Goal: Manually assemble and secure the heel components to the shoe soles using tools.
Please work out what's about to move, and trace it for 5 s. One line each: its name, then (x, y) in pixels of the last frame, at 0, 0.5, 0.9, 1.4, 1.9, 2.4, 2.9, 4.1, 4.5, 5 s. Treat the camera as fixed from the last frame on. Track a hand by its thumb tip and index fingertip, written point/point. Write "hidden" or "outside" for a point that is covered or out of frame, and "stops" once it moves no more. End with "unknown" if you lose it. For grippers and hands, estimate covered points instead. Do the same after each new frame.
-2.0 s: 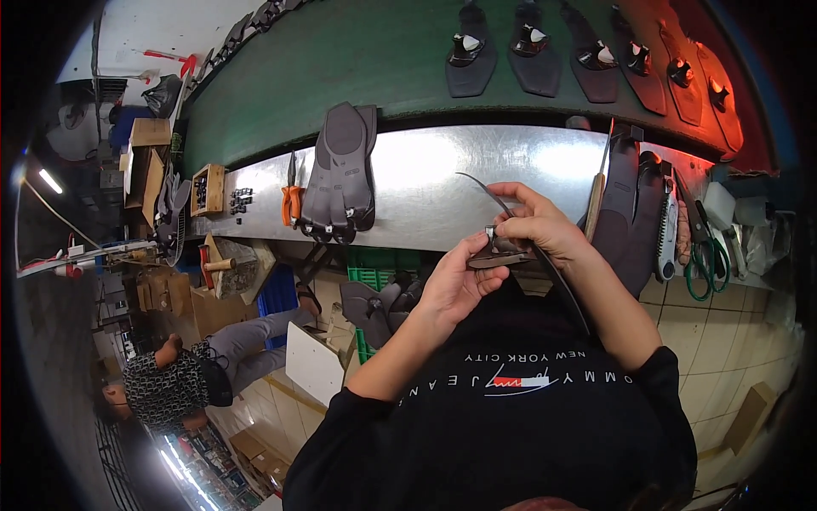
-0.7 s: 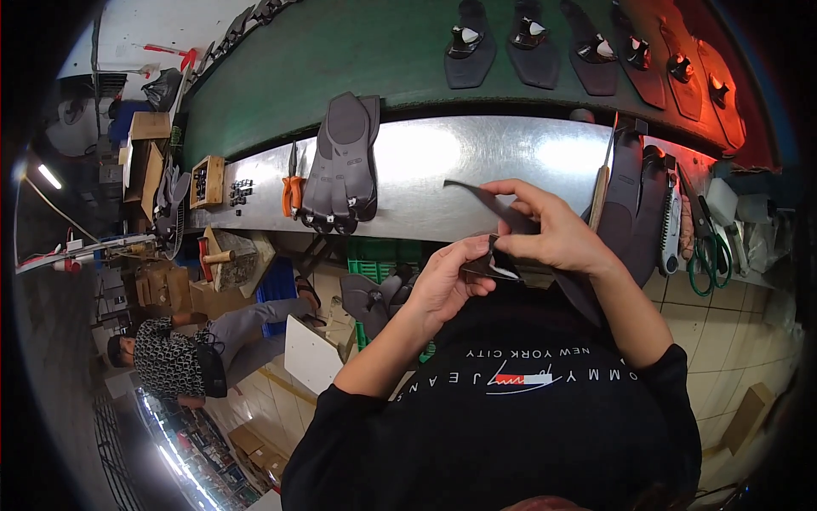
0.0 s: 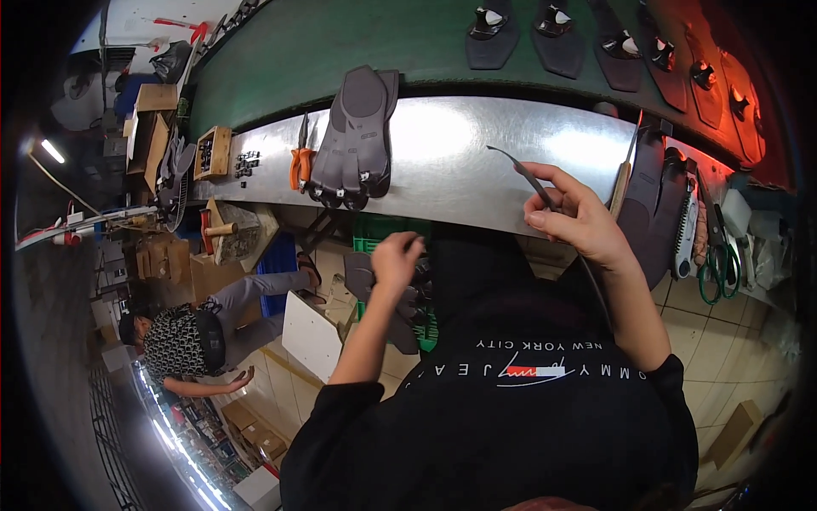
dark shoe sole: (574, 236) (564, 247) (573, 245) (574, 260) (571, 261) (569, 264) (557, 272) stops
glossy black heel: hidden (427, 277) (502, 255) (510, 236) (509, 237) (509, 241) (511, 248) (522, 251) stops
left hand: (420, 241)/(413, 234) (421, 284)/(423, 269) (468, 251)/(496, 234) (497, 252)/(498, 217) (502, 256)/(502, 223) (501, 260)/(506, 224) (500, 267)/(513, 233) (501, 263)/(521, 220) (506, 261)/(525, 226) (508, 258)/(528, 223)
right hand: (533, 218)/(521, 171) (525, 241)/(517, 188) (559, 280)/(578, 241) (565, 283)/(566, 234) (560, 282)/(561, 236) (557, 278)/(556, 235) (547, 287)/(550, 234) (546, 271)/(540, 261) (549, 285)/(537, 269) (539, 294)/(541, 271)

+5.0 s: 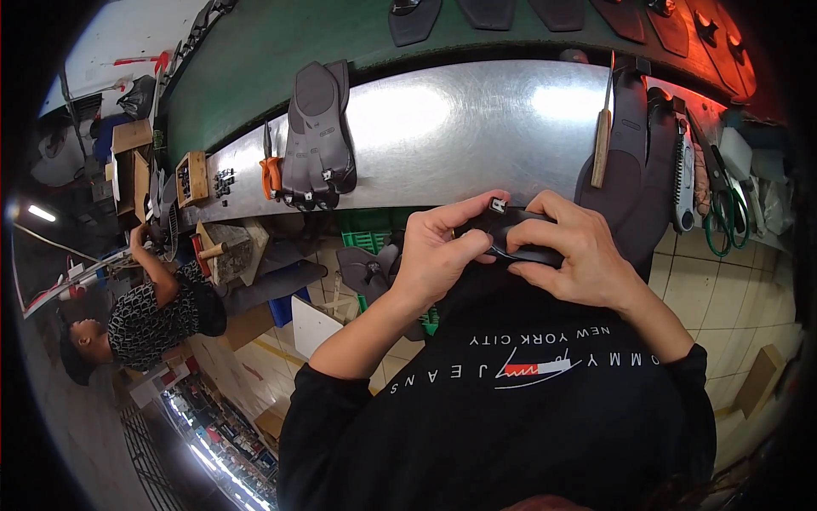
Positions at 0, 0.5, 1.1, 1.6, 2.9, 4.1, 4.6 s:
dark shoe sole: (543, 245) (530, 246) (524, 256) (521, 264) (478, 120) (543, 142) (552, 153)
glossy black heel: (499, 224) (487, 237) (496, 251) (483, 258) (443, 203) (461, 207) (444, 201)
wooden-handled awl: (604, 121) (604, 121) (604, 121) (604, 121) (567, 183) (547, 220) (501, 239)
left hand: (486, 235)/(502, 194) (466, 216)/(475, 166) (482, 232)/(511, 223) (492, 241)/(503, 234) (422, 170)/(442, 166) (391, 171)/(462, 182) (363, 165)/(438, 183)
right hand: (526, 269)/(522, 245) (521, 266)/(517, 244) (524, 247)/(540, 243) (519, 257)/(529, 238) (564, 181)/(542, 152) (554, 195)/(525, 177) (504, 249)/(499, 242)

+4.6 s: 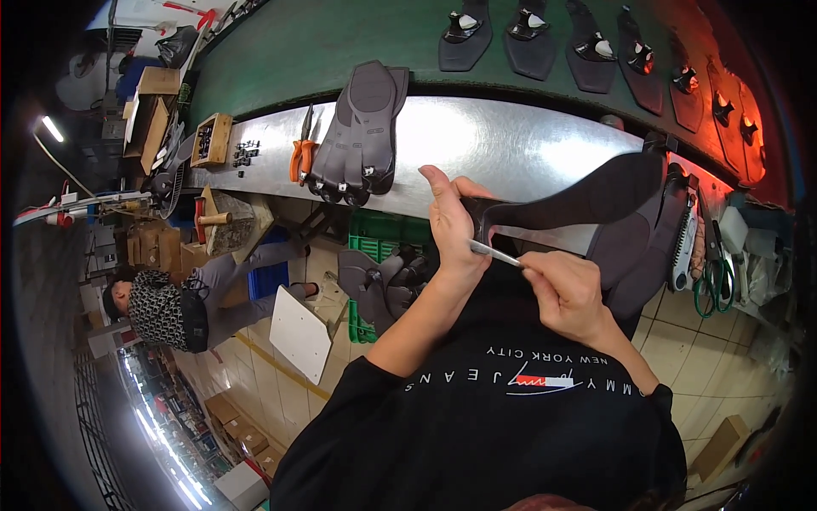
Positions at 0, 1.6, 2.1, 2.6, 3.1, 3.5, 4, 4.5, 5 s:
dark shoe sole: (581, 202) (533, 154) (434, 99) (354, 109) stops
glossy black heel: (479, 224) (518, 231) (433, 188) (383, 175) (342, 166) stops
wooden-handled awl: (530, 267) (539, 233) (596, 186) (646, 171) (615, 196) (614, 193) (620, 188) stops
dark shoe sole: (466, 33) (466, 33) (466, 33) (466, 33) (456, 30) (559, 79) (615, 246) (588, 253) (578, 257)
glossy black heel: (461, 26) (461, 26) (461, 26) (461, 26) (456, 37) (520, 82) (529, 226) (523, 241) (530, 233)
left hand: (416, 171)/(479, 205) (510, 197)/(526, 208) (423, 140)/(438, 136) (420, 34)/(394, 23) (456, 41)/(444, 32) (509, 103)/(500, 77) (509, 231)/(512, 202) (501, 219)/(509, 209) (514, 236)/(520, 204)
right hand: (526, 277)/(524, 270) (515, 250)/(514, 203) (592, 200)/(579, 156) (641, 175)/(648, 137) (634, 171)/(633, 151) (624, 170)/(636, 146) (603, 282)/(641, 252) (583, 278)/(594, 221) (580, 280)/(584, 237)

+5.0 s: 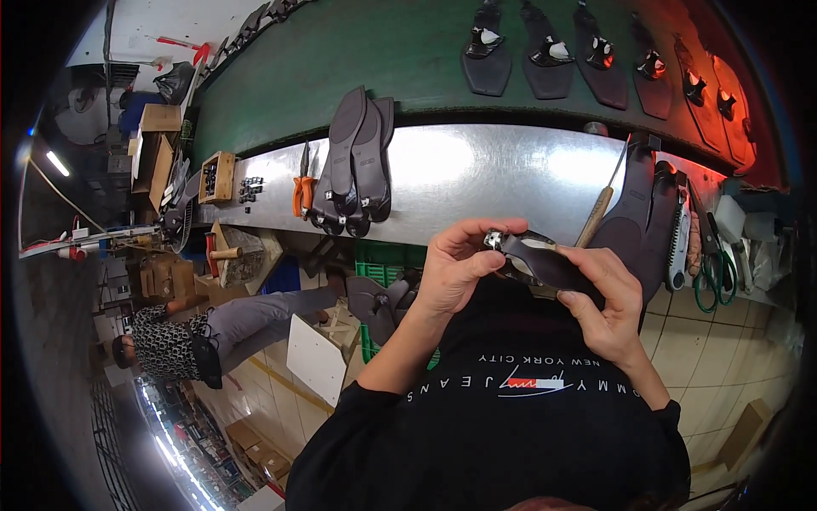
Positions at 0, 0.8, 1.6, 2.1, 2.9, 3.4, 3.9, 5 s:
dark shoe sole: (564, 271) (556, 274) (552, 290) (550, 285) (548, 279) (545, 286) (541, 286) (528, 299)
glossy black heel: (513, 253) (509, 256) (517, 273) (521, 276) (520, 259) (517, 261) (508, 268) (499, 288)
left hand: (499, 257)/(503, 226) (499, 269)/(503, 233) (488, 291)/(505, 264) (493, 290)/(517, 272) (501, 274)/(519, 234) (504, 269)/(519, 235) (494, 259)/(504, 213) (516, 278)/(519, 274)
right hand: (567, 293)/(565, 251) (564, 296)/(557, 253) (557, 305)/(551, 265) (552, 302)/(543, 265) (545, 290)/(537, 279) (533, 303)/(538, 283) (532, 308)/(536, 294) (531, 296)/(538, 279)

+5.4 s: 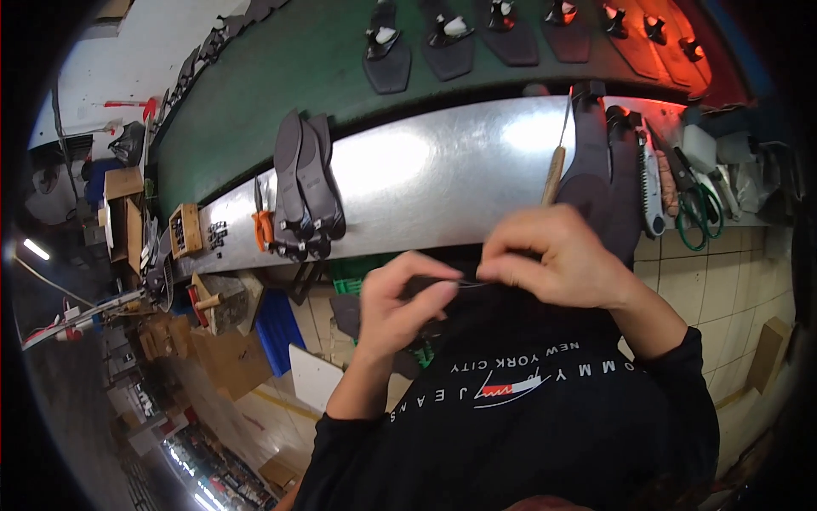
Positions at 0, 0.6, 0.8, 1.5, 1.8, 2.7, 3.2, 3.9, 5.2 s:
wooden-handled awl: (558, 153) (553, 160) (535, 241) (513, 241) (494, 262) (491, 252) (479, 300) (513, 247) (569, 150)
dark shoe sole: (479, 287) (463, 167) (468, 153) (504, 158) (548, 185) (509, 143) (429, 121) (508, 157) (288, 166)
glossy black heel: (434, 284) (425, 254) (443, 256) (461, 264) (456, 252) (455, 250) (454, 238) (487, 240) hidden
dark shoe sole: (386, 52) (386, 52) (386, 52) (386, 52) (386, 52) (386, 52) (386, 52) (386, 52) (369, 49)
glossy black heel: (382, 41) (382, 41) (382, 41) (382, 41) (382, 41) (382, 41) (382, 41) (382, 41) (367, 58)
left hand: (442, 281)/(445, 275) (413, 231)/(425, 223) (423, 220)/(436, 218) (428, 213)/(454, 222) (408, 214)/(462, 228) (402, 200)/(457, 215) (398, 191)/(445, 197) (467, 229)/(482, 224) (369, 59)/(362, 64)
right hand: (498, 255)/(494, 243) (558, 149)/(545, 111) (532, 248)/(506, 214) (514, 251)/(494, 217) (494, 264)/(476, 235) (496, 258)/(491, 255) (482, 305)/(488, 301) (488, 242)/(476, 219) (559, 130)/(563, 109)

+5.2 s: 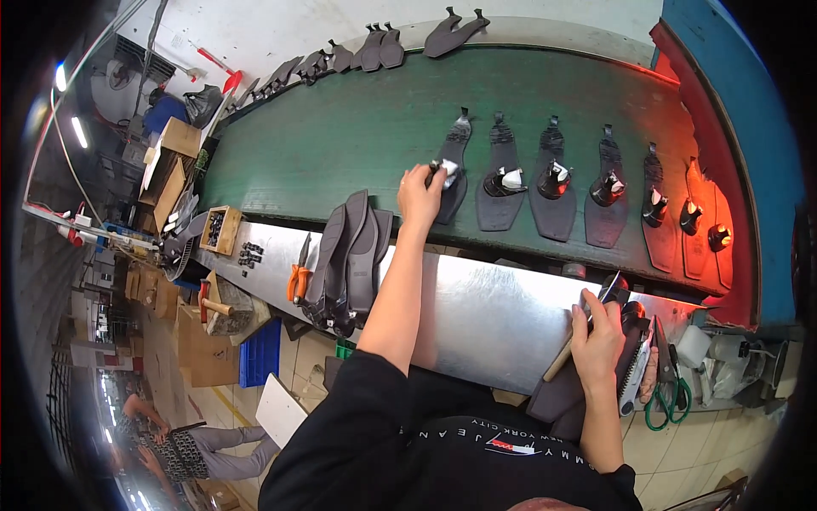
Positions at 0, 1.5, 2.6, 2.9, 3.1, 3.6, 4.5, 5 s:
dark shoe sole: (449, 169) (512, 434) (503, 440) (500, 440) (503, 440) (505, 444) (501, 428) (498, 430)
glossy black heel: (444, 172) (468, 405) (469, 405) (469, 405) (471, 405) (474, 410) (479, 400) (473, 400)
left hand: (446, 173)/(437, 173) (462, 397)/(469, 371) (463, 404)/(471, 378) (460, 406)/(470, 378) (461, 405)/(471, 381) (449, 403)/(469, 388) (457, 395)/(484, 368) (460, 398)/(482, 370)
right hand: (578, 311)/(589, 292) (511, 432)/(529, 388) (514, 426)/(514, 400) (512, 425)/(511, 399) (508, 424)/(507, 398) (501, 429)/(502, 404) (498, 413)/(494, 404) (494, 422)/(488, 411)

